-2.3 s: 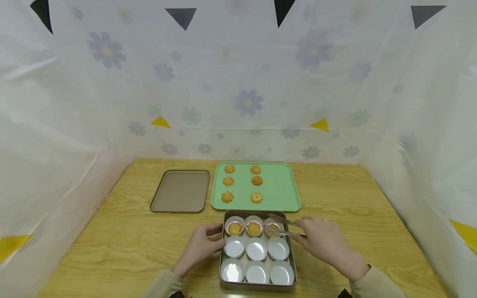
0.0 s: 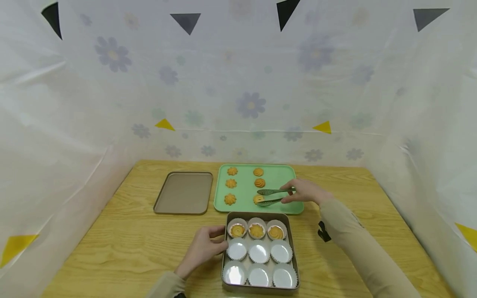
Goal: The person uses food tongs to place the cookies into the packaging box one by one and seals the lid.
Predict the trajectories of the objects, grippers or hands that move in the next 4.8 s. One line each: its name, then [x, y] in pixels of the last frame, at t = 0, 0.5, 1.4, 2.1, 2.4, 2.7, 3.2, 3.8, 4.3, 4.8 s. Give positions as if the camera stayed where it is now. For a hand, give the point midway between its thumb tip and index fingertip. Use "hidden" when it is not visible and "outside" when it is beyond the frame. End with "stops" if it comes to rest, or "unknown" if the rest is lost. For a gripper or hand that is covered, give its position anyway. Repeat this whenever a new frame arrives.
metal food tongs: [277, 196] [277, 198] [277, 198] [276, 197] [275, 203] [270, 213] [258, 231] [255, 237] stops
pale ring-shaped cookie: [259, 199] [258, 200] [258, 199] [257, 198] [254, 204] [249, 217] [240, 238] [237, 246] stops
right hand: [283, 197] [282, 199] [284, 200] [285, 199] [283, 205] [279, 215] [270, 232] [265, 238] stops

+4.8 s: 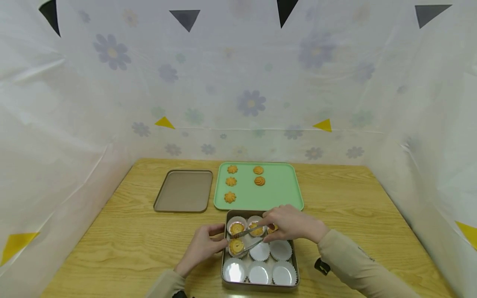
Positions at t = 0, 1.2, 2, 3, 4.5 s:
metal food tongs: [253, 236] [256, 236] [263, 219] [288, 190] [281, 189]
right hand: [263, 237] [266, 236] [274, 223] [294, 197] [287, 199]

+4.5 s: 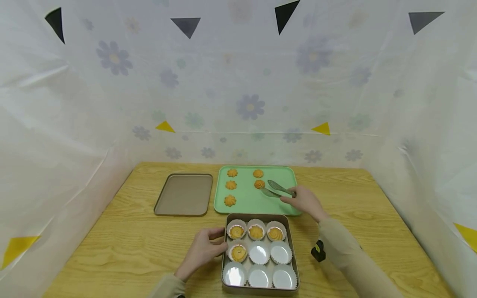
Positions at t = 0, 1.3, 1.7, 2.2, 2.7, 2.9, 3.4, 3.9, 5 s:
metal food tongs: [281, 191] [273, 185] [273, 184] [273, 186] [274, 188] [275, 188] [276, 189] [278, 192] [282, 213]
dark golden swirl cookie: [259, 185] [260, 183] [261, 183] [261, 184] [261, 185] [261, 185] [261, 186] [262, 187] [261, 211]
right hand: [286, 201] [277, 189] [277, 188] [278, 190] [278, 193] [278, 196] [279, 197] [283, 196] [290, 217]

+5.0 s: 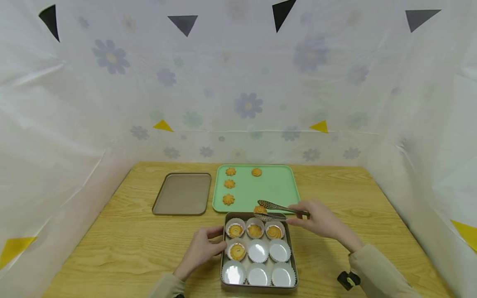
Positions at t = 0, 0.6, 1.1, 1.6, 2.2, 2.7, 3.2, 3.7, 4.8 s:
metal food tongs: [280, 212] [280, 231] [279, 239] [278, 243] [276, 244] [276, 244] [276, 243] [276, 243] [277, 225]
dark golden swirl cookie: [260, 210] [260, 233] [260, 243] [259, 248] [257, 249] stops
right hand: [289, 216] [289, 235] [288, 242] [286, 244] [284, 246] [284, 246] [284, 244] [284, 244] [288, 228]

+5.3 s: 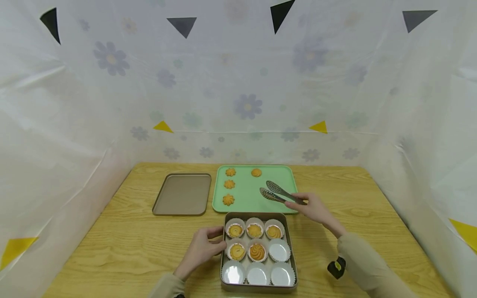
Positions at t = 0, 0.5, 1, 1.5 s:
metal food tongs: [282, 195] [279, 180] [271, 175] [266, 173]
right hand: [290, 200] [284, 187] [279, 180] [273, 178]

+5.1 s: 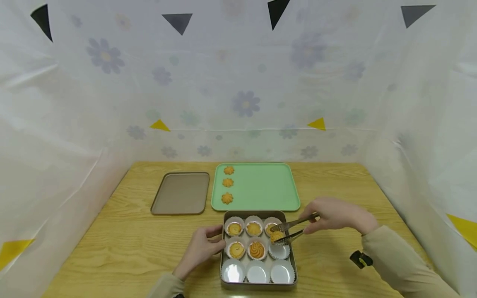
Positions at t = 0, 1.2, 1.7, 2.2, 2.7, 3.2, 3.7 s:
metal food tongs: [294, 229] [291, 236] [290, 237] [291, 237] [289, 236] [281, 217] [258, 196]
golden ridged cookie: [277, 236] [276, 244] [276, 244] [278, 249] stops
right hand: [302, 228] [299, 237] [300, 239] [301, 239] [298, 237] [290, 217] [266, 197]

